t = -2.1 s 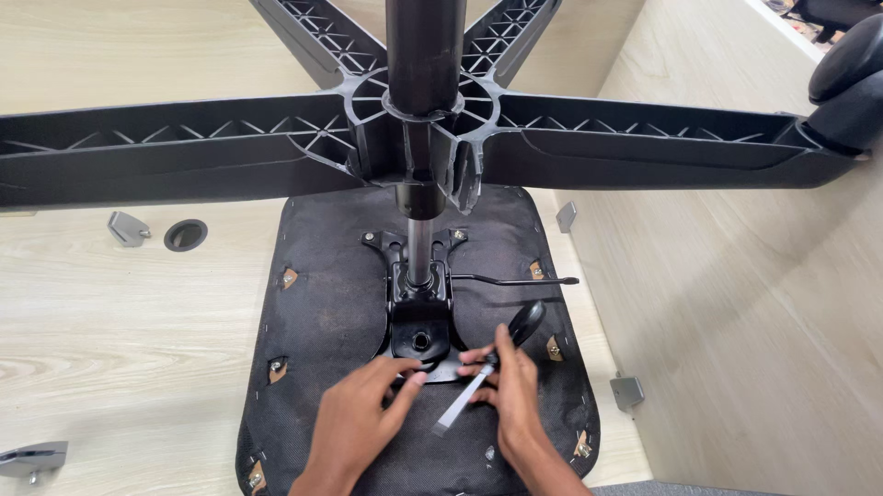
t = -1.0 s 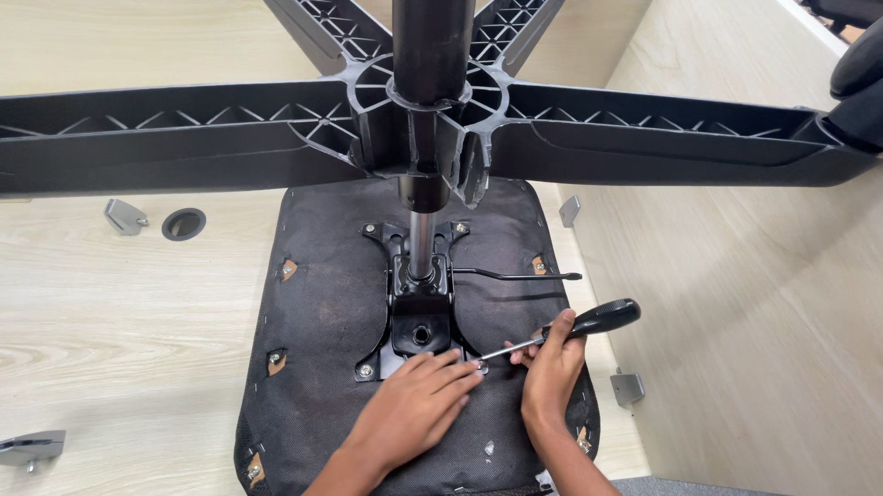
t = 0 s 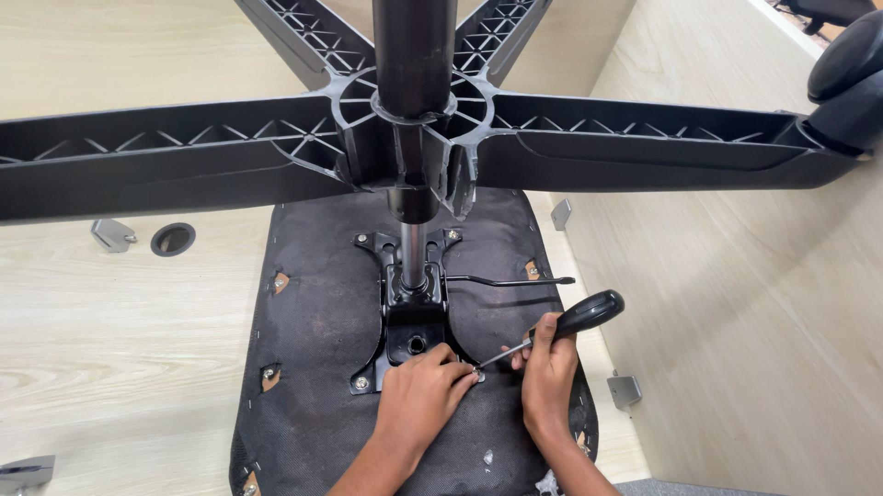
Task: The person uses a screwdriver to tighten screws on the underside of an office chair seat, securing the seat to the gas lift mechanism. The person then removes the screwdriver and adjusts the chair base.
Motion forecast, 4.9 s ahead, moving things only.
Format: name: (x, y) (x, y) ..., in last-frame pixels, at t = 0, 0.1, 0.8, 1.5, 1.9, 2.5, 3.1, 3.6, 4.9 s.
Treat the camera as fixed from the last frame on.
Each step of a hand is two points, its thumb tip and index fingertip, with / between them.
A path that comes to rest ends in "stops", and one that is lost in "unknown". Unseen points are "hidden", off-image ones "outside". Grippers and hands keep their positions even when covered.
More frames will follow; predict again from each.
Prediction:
black-handled screwdriver: (561, 327) (555, 327) (494, 321) (498, 310) (500, 308) (496, 316) (503, 314) (502, 316) (500, 309)
left hand: (475, 377)/(467, 373) (474, 376)/(469, 372) (473, 379)/(465, 369) (482, 371)/(472, 366) (482, 374)/(468, 370) (477, 379)/(470, 370) (414, 390)/(374, 330) (429, 397)/(367, 320) (429, 395)/(374, 324)
right hand: (552, 316)/(534, 339) (541, 317)/(524, 335) (467, 327)/(478, 315) (482, 327)/(519, 288) (491, 314)/(497, 291) (508, 317)/(513, 276) (519, 307)/(520, 264) (513, 303)/(517, 262) (507, 298)/(522, 255)

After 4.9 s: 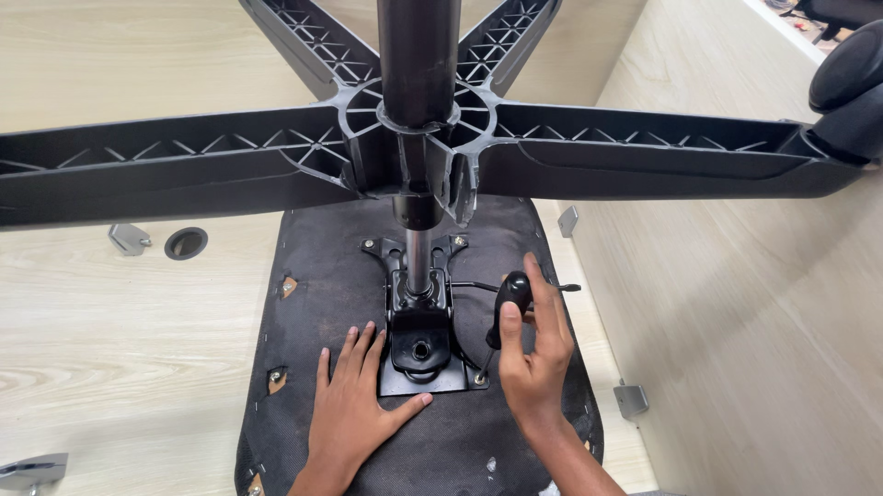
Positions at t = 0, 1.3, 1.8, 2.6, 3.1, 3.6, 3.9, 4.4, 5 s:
black-handled screwdriver: (502, 314) (507, 315) (510, 309) (511, 314) (511, 314) (510, 314) (505, 310) (506, 310) (521, 311)
right hand: (510, 303)/(525, 261) (496, 307)/(515, 278) (507, 304)/(519, 271) (493, 314)/(518, 274) (496, 309)/(517, 274) (497, 308)/(517, 272) (501, 313)/(516, 272) (510, 310)/(514, 272) (509, 304)/(526, 272)

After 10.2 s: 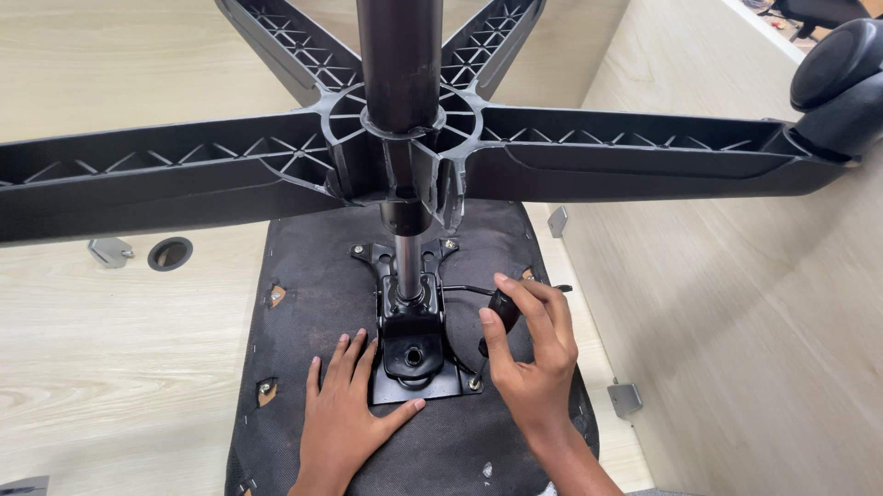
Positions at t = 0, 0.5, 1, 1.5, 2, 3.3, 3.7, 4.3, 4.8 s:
black-handled screwdriver: (499, 316) (507, 317) (508, 318) (505, 317) (509, 317) (494, 332) (487, 330) (483, 328) (501, 330)
right hand: (490, 312)/(499, 279) (498, 311)/(513, 280) (499, 316)/(515, 281) (498, 316)/(512, 283) (510, 308)/(520, 280) (501, 324)/(502, 295) (490, 326)/(499, 290) (492, 320)/(494, 287) (514, 320)/(516, 285)

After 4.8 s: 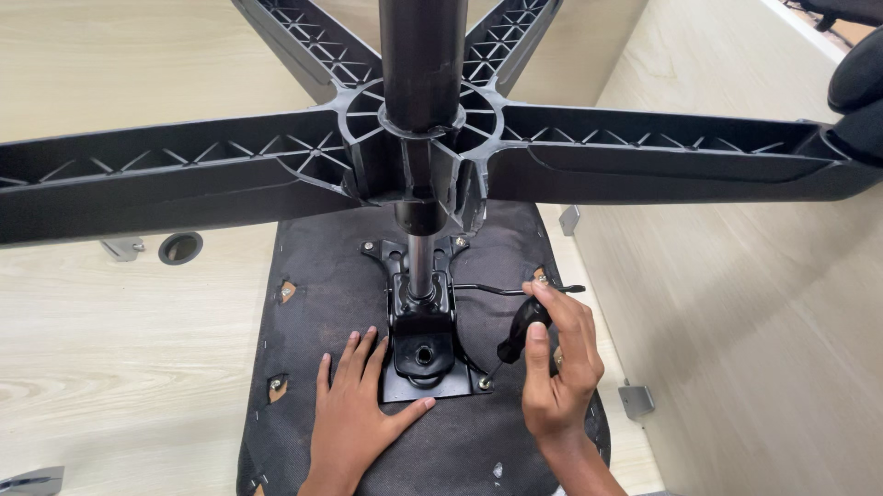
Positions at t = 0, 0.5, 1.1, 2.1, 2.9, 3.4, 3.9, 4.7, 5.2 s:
right hand: (532, 324)/(535, 288) (551, 326)/(546, 290) (522, 339)/(549, 308) (522, 326)/(548, 302) (510, 332)/(539, 296) (515, 323)/(538, 294) (524, 322)/(545, 294) (512, 326)/(538, 297) (511, 324)/(535, 292)

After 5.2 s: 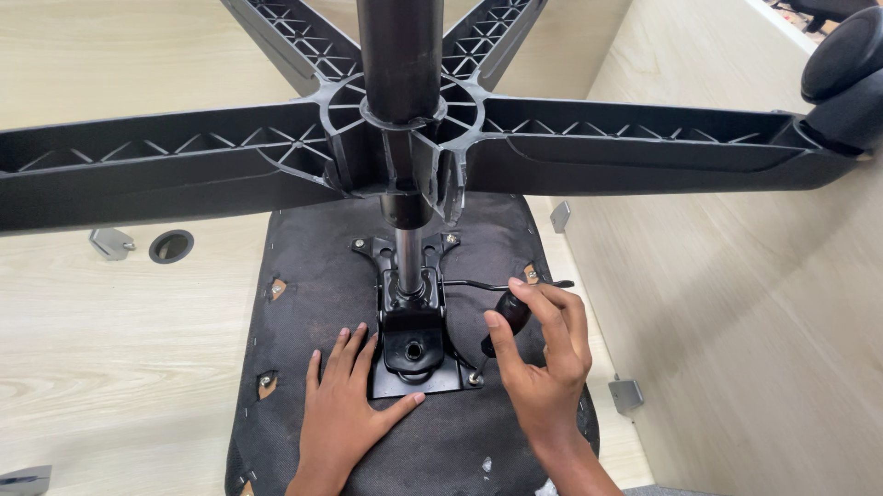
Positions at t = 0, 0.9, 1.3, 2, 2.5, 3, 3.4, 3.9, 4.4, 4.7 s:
right hand: (493, 316)/(515, 283) (499, 314)/(519, 286) (499, 319)/(512, 282) (505, 312)/(519, 277) (511, 313)/(522, 276) (510, 311)/(527, 269) (502, 311)/(519, 269) (499, 314)/(517, 271) (496, 321)/(518, 281) (487, 323)/(512, 286)

